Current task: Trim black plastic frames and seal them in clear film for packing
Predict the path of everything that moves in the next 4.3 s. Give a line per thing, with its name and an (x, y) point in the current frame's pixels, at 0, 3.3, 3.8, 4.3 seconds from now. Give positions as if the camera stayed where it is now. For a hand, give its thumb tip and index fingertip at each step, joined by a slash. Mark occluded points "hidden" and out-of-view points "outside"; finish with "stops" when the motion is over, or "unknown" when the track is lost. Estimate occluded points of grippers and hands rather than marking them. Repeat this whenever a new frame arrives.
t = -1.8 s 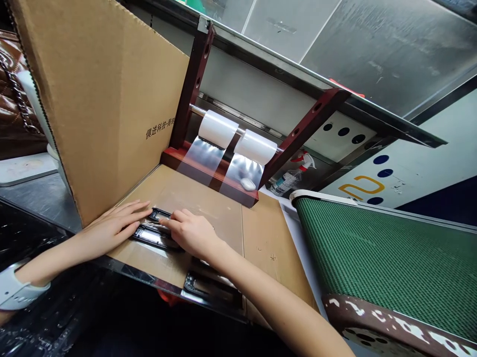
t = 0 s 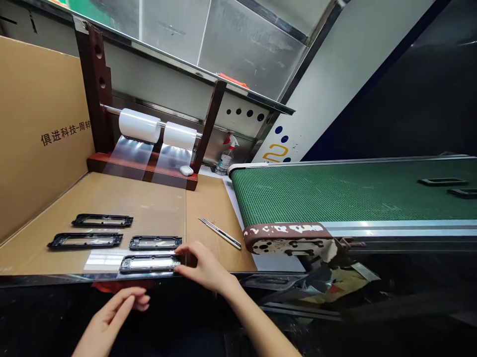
black plastic frame: (150, 264) outside outside hidden
right hand: (175, 272)/(175, 256) outside outside (208, 330)/(206, 322)

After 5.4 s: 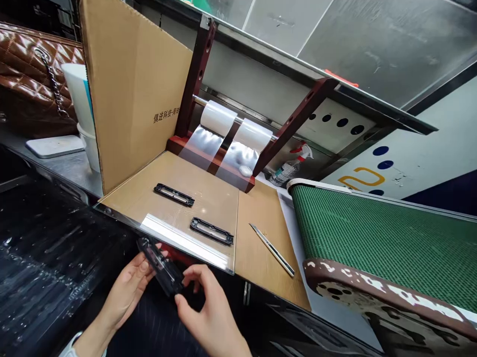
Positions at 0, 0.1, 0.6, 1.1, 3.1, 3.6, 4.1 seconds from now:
black plastic frame: (160, 267) (157, 272) (154, 288) (157, 306) (123, 338) (159, 329) hidden
left hand: (148, 257)/(155, 247) (146, 264)/(154, 250) (144, 286)/(151, 268) (130, 310)/(139, 290) (97, 335)/(135, 321) (158, 312)/(166, 297) (60, 284)/(49, 284)
right hand: (182, 296)/(183, 274) (181, 307)/(180, 282) (162, 324)/(171, 292) (173, 322)/(173, 302) unknown

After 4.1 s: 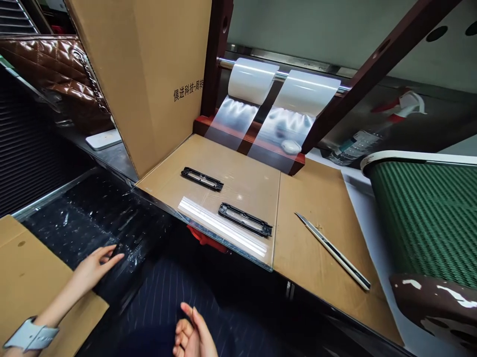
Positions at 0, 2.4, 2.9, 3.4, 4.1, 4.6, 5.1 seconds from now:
black plastic frame: (202, 179) (202, 179) (202, 179) (201, 179) (200, 176) (190, 189) (181, 204)

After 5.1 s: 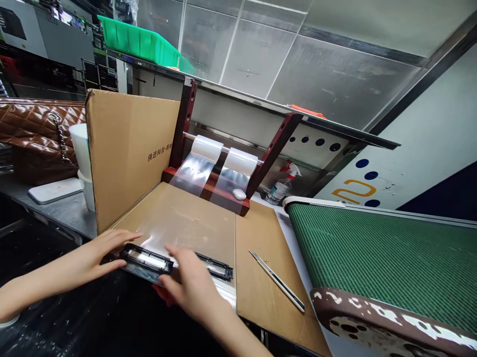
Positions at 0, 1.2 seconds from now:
black plastic frame: (148, 259) (136, 251)
left hand: (123, 256)/(140, 234) (194, 254)/(197, 244)
right hand: (164, 277)/(161, 246) (225, 270)/(224, 247)

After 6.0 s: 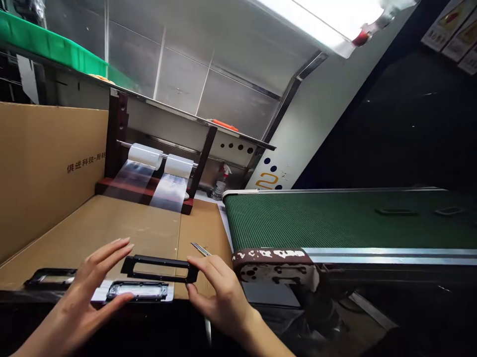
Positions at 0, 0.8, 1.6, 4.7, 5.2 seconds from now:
black plastic frame: (160, 269) (155, 293) (103, 345) hidden hidden
silver utility knife: (203, 250) (203, 250) (203, 250) (167, 308) (144, 313)
left hand: (127, 288)/(129, 253) (128, 297)/(136, 277) outside/(136, 339) unknown
right hand: (195, 281)/(187, 258) (188, 311)/(185, 281) outside (152, 328)/(155, 331) (138, 332)/(136, 303)

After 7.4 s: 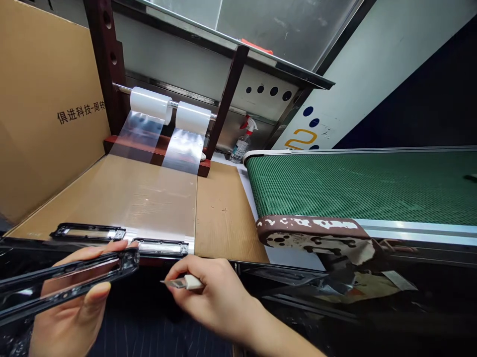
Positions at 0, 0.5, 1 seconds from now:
black plastic frame: hidden (134, 275) (176, 248)
silver utility knife: (186, 284) (219, 221) (226, 222)
right hand: (173, 288)/(167, 287) (218, 228)/(215, 216) (202, 260)/(199, 242)

